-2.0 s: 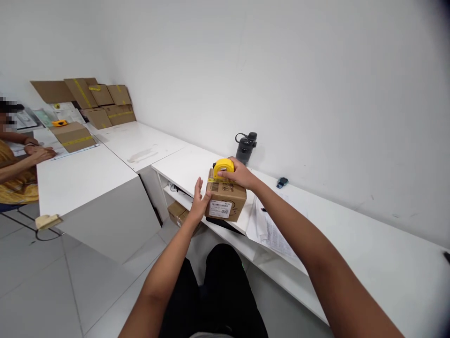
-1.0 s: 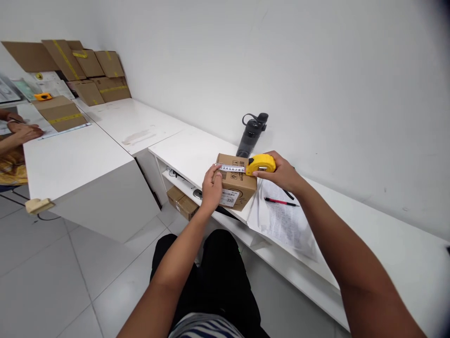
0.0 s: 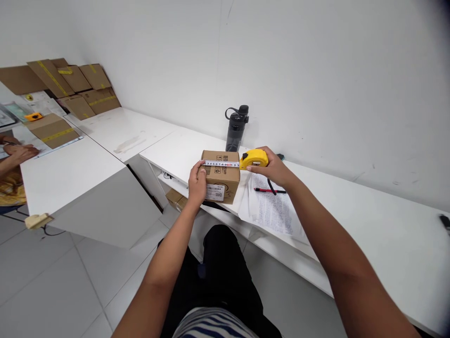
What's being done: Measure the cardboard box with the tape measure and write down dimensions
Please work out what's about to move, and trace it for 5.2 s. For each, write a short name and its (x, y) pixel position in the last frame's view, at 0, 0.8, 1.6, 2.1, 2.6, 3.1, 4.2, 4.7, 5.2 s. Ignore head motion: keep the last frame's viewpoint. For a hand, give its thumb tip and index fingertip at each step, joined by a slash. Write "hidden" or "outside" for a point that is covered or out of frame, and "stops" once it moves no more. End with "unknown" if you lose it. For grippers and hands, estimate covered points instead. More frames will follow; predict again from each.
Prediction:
yellow tape measure: (255, 159) (255, 159) (310, 202) (285, 263) (281, 257) (263, 252) (247, 250) (281, 249) (259, 252)
left hand: (202, 170)/(204, 162) (201, 171)/(204, 162) (203, 168)/(197, 159) (249, 245)/(270, 229) (240, 250)/(262, 220) (234, 248)/(256, 222) (233, 260)/(245, 237) (214, 235)/(216, 229) (263, 285)/(256, 229)
right hand: (248, 168)/(251, 155) (247, 168)/(252, 157) (299, 200)/(307, 192) (281, 265)/(271, 264) (272, 257)/(267, 253) (254, 253)/(251, 247) (248, 245)/(246, 247) (279, 245)/(271, 243) (274, 248)/(254, 243)

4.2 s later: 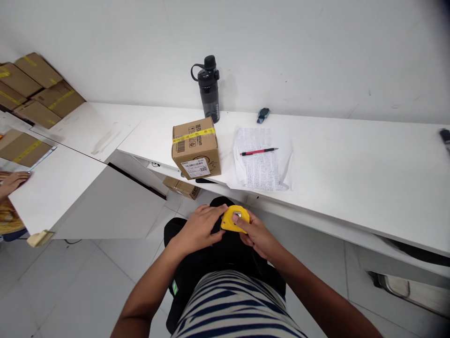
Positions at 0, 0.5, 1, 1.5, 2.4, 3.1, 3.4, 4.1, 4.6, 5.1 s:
yellow tape measure: (235, 219) (264, 211) (244, 219) (250, 196) (280, 156) stops
red pen: (259, 151) (259, 151) (259, 151) (252, 153) (318, 139) (307, 137) stops
stack of handwritten paper sheets: (262, 161) (262, 161) (262, 161) (262, 161) (258, 188) (258, 197) stops
left hand: (223, 231)/(230, 207) (199, 214)/(200, 207) (250, 247)/(238, 197) (258, 218)/(242, 176) (284, 169)/(285, 147) (286, 171)/(288, 150) stops
right hand: (233, 214)/(234, 215) (262, 207)/(257, 206) (256, 212)/(239, 211) (264, 153)/(260, 151) (304, 118)/(299, 128) (283, 130)/(289, 144) (283, 129)/(285, 142) (282, 133)/(290, 143) stops

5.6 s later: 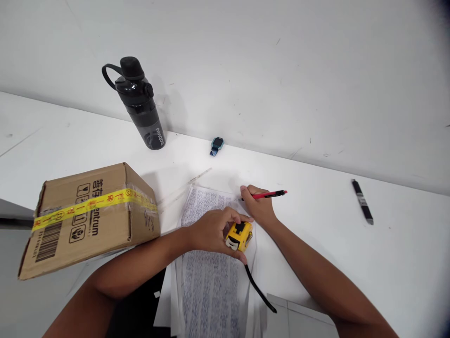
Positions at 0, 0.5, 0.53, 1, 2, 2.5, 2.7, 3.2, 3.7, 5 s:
yellow tape measure: (239, 236) (242, 232) (243, 232) (240, 235) hidden outside (127, 268) (131, 202) outside outside
red pen: (265, 195) (263, 194) (265, 195) (255, 193) (191, 243) stops
left hand: (246, 268)/(237, 226) (246, 261)/(249, 221) stops

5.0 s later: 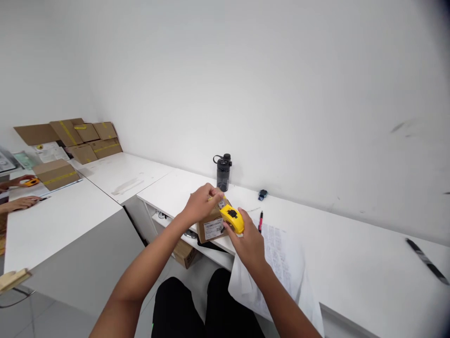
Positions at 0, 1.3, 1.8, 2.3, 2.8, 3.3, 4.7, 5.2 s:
yellow tape measure: (233, 219) (256, 233) (254, 231) (258, 231) (258, 232) (258, 230) (260, 230) (260, 234)
red pen: (261, 222) (312, 230) (307, 230) (306, 234) (308, 234) stops
left hand: (221, 193)/(216, 197) (255, 238)/(261, 230) (261, 234)/(259, 230) (263, 238)/(264, 235) (263, 238)/(263, 235) (264, 237)/(263, 233) stops
right hand: (226, 224)/(237, 209) (300, 217)/(300, 217) (296, 216)/(290, 221) (294, 218)/(294, 231) (294, 220)/(294, 231) (295, 221)/(293, 231) (297, 222)/(296, 232) (298, 222)/(297, 232)

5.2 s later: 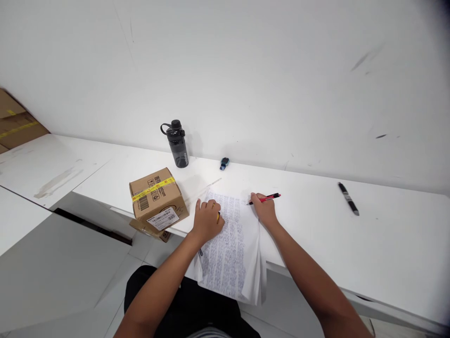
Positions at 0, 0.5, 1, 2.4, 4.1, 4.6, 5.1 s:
yellow tape measure: (216, 215) (214, 214) (207, 223) (176, 180) (179, 174) (144, 212) (207, 241)
small cardboard box with yellow tape: (157, 202) (157, 202) (157, 202) (156, 215) (161, 213) (138, 242) (164, 214)
red pen: (264, 199) (252, 206) (218, 203) stops
left hand: (220, 217)/(220, 211) (218, 220)/(219, 211) (211, 232)/(201, 211) (126, 208)/(125, 204) (139, 202)/(135, 198) (120, 195)/(127, 191) (151, 178)/(147, 182)
right hand: (252, 194)/(251, 204) (244, 198)/(242, 198) (210, 252)/(210, 207) (182, 169)/(184, 175) (182, 169)/(181, 167) (134, 236)/(144, 202) (198, 254)/(208, 225)

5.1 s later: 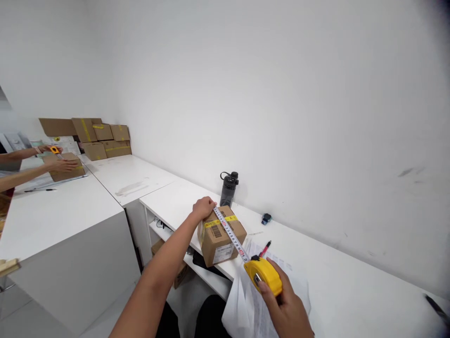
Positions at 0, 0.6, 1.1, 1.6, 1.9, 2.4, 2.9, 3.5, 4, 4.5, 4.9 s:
yellow tape measure: (264, 276) (240, 250) (242, 250) (240, 250) (229, 252) (217, 250) (214, 249) (219, 251) (225, 233) (288, 221) (267, 227)
small cardboard box with yellow tape: (221, 236) (223, 238) (225, 238) (227, 233) (227, 233) (227, 233) (227, 233) (227, 233) (222, 242) (216, 244) (227, 248)
red pen: (264, 250) (264, 250) (264, 250) (264, 250) (264, 250) (311, 263) (323, 274) (265, 261) stops
left hand: (217, 203)/(213, 205) (222, 205)/(219, 214) (221, 206)/(219, 213) (221, 206)/(219, 212) (221, 204)/(219, 210) (223, 203)/(219, 210) (225, 202)/(220, 209) (223, 204)/(219, 211) (220, 202)/(216, 212) (194, 212)/(197, 225) (202, 222)/(202, 229)
right hand: (261, 279)/(266, 261) (231, 252)/(240, 247) (234, 251)/(244, 248) (249, 251)/(242, 242) (277, 247)/(268, 236) (299, 249)/(302, 250) (303, 255)/(300, 260) (285, 259)/(273, 243) (228, 237)/(222, 220) (280, 220)/(279, 212) (260, 228)/(260, 219)

